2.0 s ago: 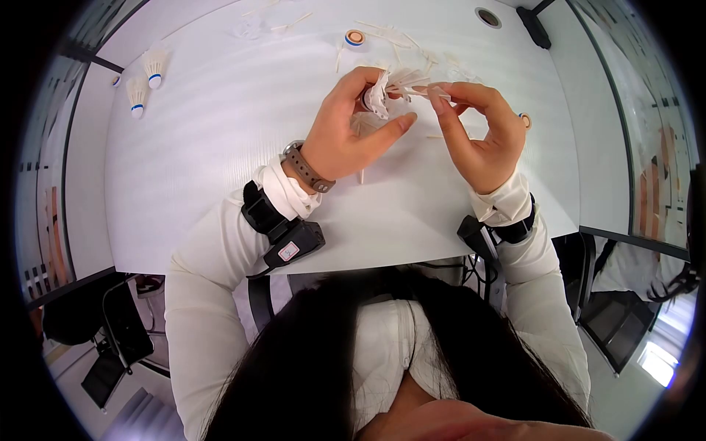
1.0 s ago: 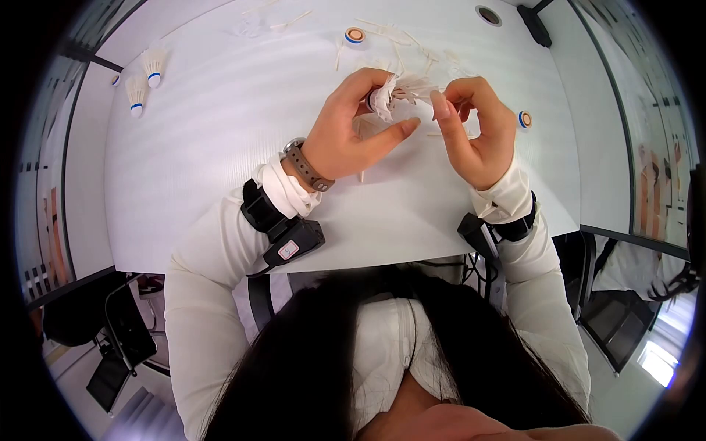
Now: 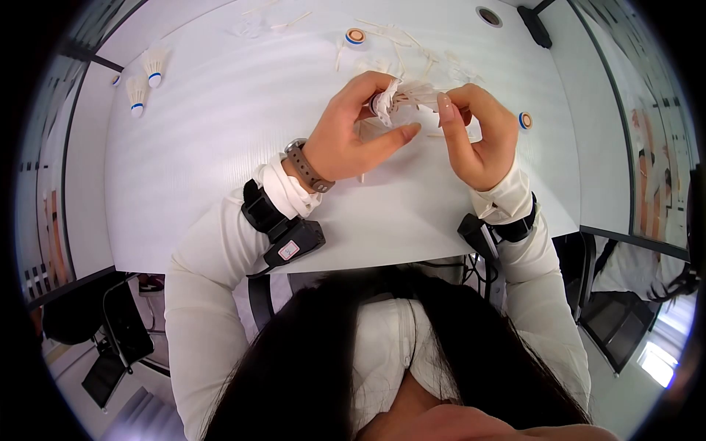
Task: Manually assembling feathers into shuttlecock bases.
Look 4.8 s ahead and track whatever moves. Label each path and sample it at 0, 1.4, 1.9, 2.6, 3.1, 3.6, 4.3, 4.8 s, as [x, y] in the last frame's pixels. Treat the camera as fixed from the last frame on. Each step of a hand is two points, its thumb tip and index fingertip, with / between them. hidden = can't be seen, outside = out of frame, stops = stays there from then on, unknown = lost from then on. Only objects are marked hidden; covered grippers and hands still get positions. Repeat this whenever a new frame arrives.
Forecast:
partly assembled shuttlecock: [394, 100] [397, 104] [394, 104] [389, 99] [346, 67] stops
left hand: [410, 136]/[407, 93] [406, 137]/[415, 95] [402, 134]/[413, 91] [405, 127]/[405, 86] [373, 81]/[362, 67] [375, 82]/[365, 68] [370, 80]/[358, 67] [369, 81]/[357, 65]
right hand: [439, 102]/[444, 109] [437, 106]/[442, 110] [429, 108]/[435, 111] [445, 100]/[440, 103] [417, 139]/[390, 108] [412, 131]/[396, 94] [418, 128]/[407, 88] [420, 156]/[392, 136]

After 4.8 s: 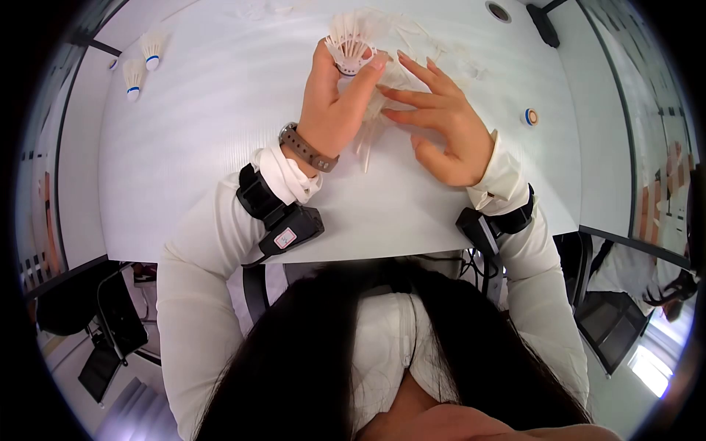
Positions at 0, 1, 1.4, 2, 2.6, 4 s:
partly assembled shuttlecock: [352, 47] [354, 57] [360, 61] [367, 65] [367, 67] [361, 61]
white feather: hidden [414, 73] [412, 81] [413, 87] [416, 80] [419, 80]
left hand: [376, 62]/[364, 46] [395, 76]/[373, 46] [390, 76]/[375, 48] [391, 85]/[381, 59] [392, 85]/[382, 56] [389, 70]/[380, 56]
right hand: [426, 141]/[397, 119] [434, 99]/[414, 78] [431, 96]/[416, 79] [437, 87]/[415, 64] [440, 77]/[431, 63] [442, 75]/[423, 99]

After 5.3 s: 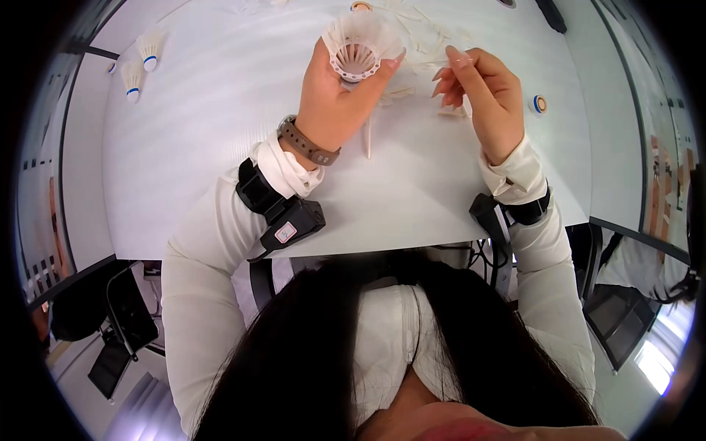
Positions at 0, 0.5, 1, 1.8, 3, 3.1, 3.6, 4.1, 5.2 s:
partly assembled shuttlecock: [357, 52] [375, 56] [379, 58] [381, 74] [388, 77] [389, 75] [368, 55] [367, 55] [357, 49]
white feather: [436, 63] [430, 76] [426, 73] [416, 82] [412, 77] [410, 81] hidden hidden hidden
left hand: [392, 60]/[382, 37] [382, 85]/[389, 44] [387, 86]/[390, 47] [393, 95]/[386, 57] [402, 93]/[397, 58] [405, 94]/[394, 59] [390, 73]/[370, 29] [395, 72]/[381, 39] [387, 65]/[375, 34]
right hand: [454, 54]/[441, 76] [442, 79]/[447, 84] [441, 80]/[446, 80] [419, 93]/[424, 93] [411, 88]/[418, 91] [412, 93]/[424, 91] [414, 99]/[436, 54] [412, 109]/[425, 70] [420, 97]/[427, 64]

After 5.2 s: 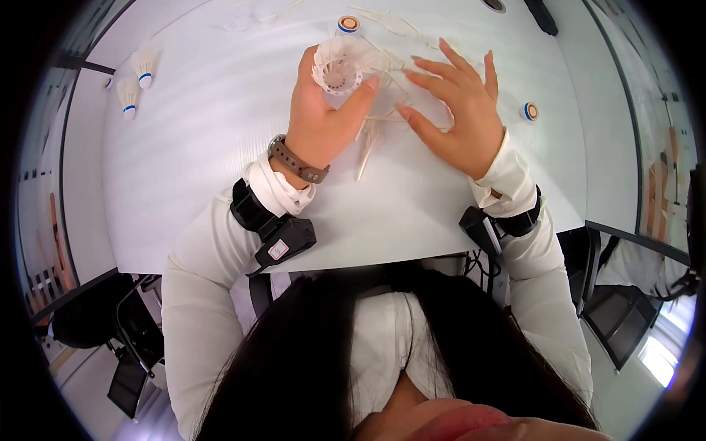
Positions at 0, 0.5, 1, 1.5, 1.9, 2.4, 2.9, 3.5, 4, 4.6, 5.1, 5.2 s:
partly assembled shuttlecock: [341, 67] [333, 64] [316, 59] [315, 58] [317, 58] [320, 58] [319, 65] [341, 71] [345, 78] [337, 77] [342, 78] [343, 79]
white feather: hidden hidden hidden hidden hidden [374, 123] [402, 100] [406, 80] [406, 84] [410, 77] [409, 79] [415, 80]
white feather: [366, 152] [366, 152] [366, 152] [383, 164] [378, 171] stops
left hand: [371, 83]/[359, 52] [366, 79]/[346, 47] [359, 63]/[347, 40] [356, 60]/[351, 42] [359, 63]/[353, 44] [362, 66]/[345, 43] [365, 64]/[341, 45] [381, 78]/[373, 60] [388, 82]/[388, 58] [382, 81]/[383, 56] [383, 83]/[385, 63] [385, 83]/[387, 64]
right hand: [406, 112]/[413, 79] [401, 135]/[398, 104] [394, 174]/[370, 135] [391, 168]/[375, 131] [394, 176]/[370, 133] [400, 149]/[385, 135] [423, 88]/[417, 100] [450, 66]/[428, 85] [424, 80]/[413, 82] [441, 61]/[429, 76] [456, 50]/[438, 79] [450, 53]/[431, 81]

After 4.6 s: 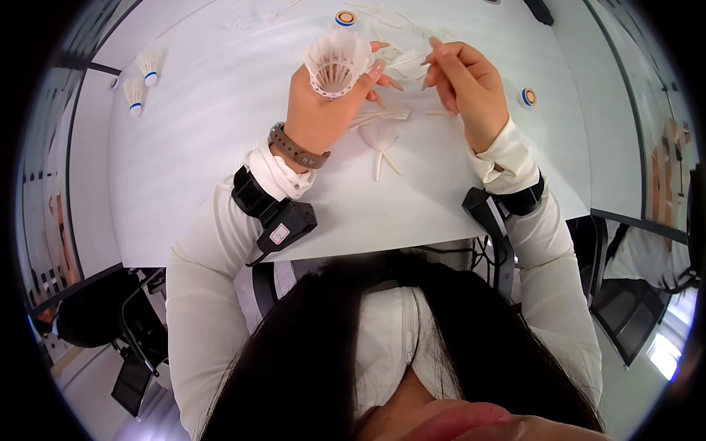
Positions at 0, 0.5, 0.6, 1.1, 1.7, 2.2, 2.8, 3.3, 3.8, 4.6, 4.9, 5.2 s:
partly assembled shuttlecock: [335, 66] [339, 67] [341, 67] [352, 67] [376, 77] [376, 83] [377, 86] [377, 88] [376, 87] [380, 96] stops
white feather: [406, 64] [405, 65] [411, 66] [444, 47] [418, 92] [412, 83] [410, 86] [406, 95] [401, 110] [399, 113] [406, 96] [410, 90]
left hand: [378, 67]/[379, 45] [380, 70]/[381, 51] [381, 70]/[383, 52] [393, 84]/[373, 49] [393, 105]/[390, 62] [394, 107]/[387, 68] [394, 105]/[388, 69] [393, 108]/[388, 70] [392, 111]/[389, 71] [394, 114]/[396, 78] stops
right hand: [436, 47]/[425, 63] [449, 36]/[434, 65] [443, 39]/[427, 68] [473, 38]/[460, 56] [436, 72]/[460, 99] [429, 85]/[451, 103] [424, 86]/[448, 103] [417, 97]/[440, 111] [400, 125]/[427, 132] [392, 130]/[422, 133] [410, 96]/[432, 112] [416, 87]/[437, 107]

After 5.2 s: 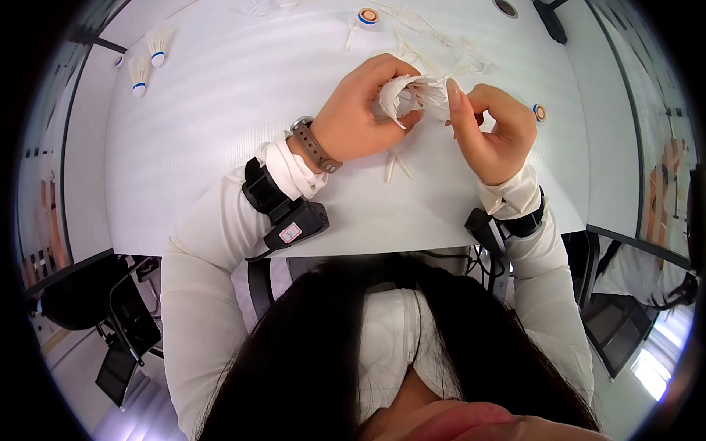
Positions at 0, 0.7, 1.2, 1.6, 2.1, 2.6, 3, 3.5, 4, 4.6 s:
partly assembled shuttlecock: [403, 98] [399, 85] [398, 86] [397, 88] [397, 86] [397, 86] [396, 85] [360, 50] [366, 53] [368, 56]
white feather: [437, 98] [427, 92] [425, 93] [422, 93] [419, 89] [418, 88] [415, 89] hidden hidden hidden
white feather: hidden hidden hidden hidden hidden hidden hidden [390, 120] [396, 101] [406, 102]
left hand: [416, 116]/[419, 85] [415, 113]/[417, 73] [414, 114]/[414, 77] [414, 114]/[414, 76] [409, 107]/[416, 71] [414, 110]/[414, 74] [415, 110]/[415, 73] [395, 68]/[371, 37] [396, 71]/[378, 46] [394, 76]/[377, 44]
right hand: [444, 96]/[461, 118] [441, 96]/[449, 102] [441, 96]/[445, 101] [435, 97]/[443, 103] [431, 95]/[435, 98] [433, 94]/[432, 97] [426, 99]/[428, 96] [421, 140]/[408, 127] [419, 117]/[410, 103] [427, 109]/[412, 86]

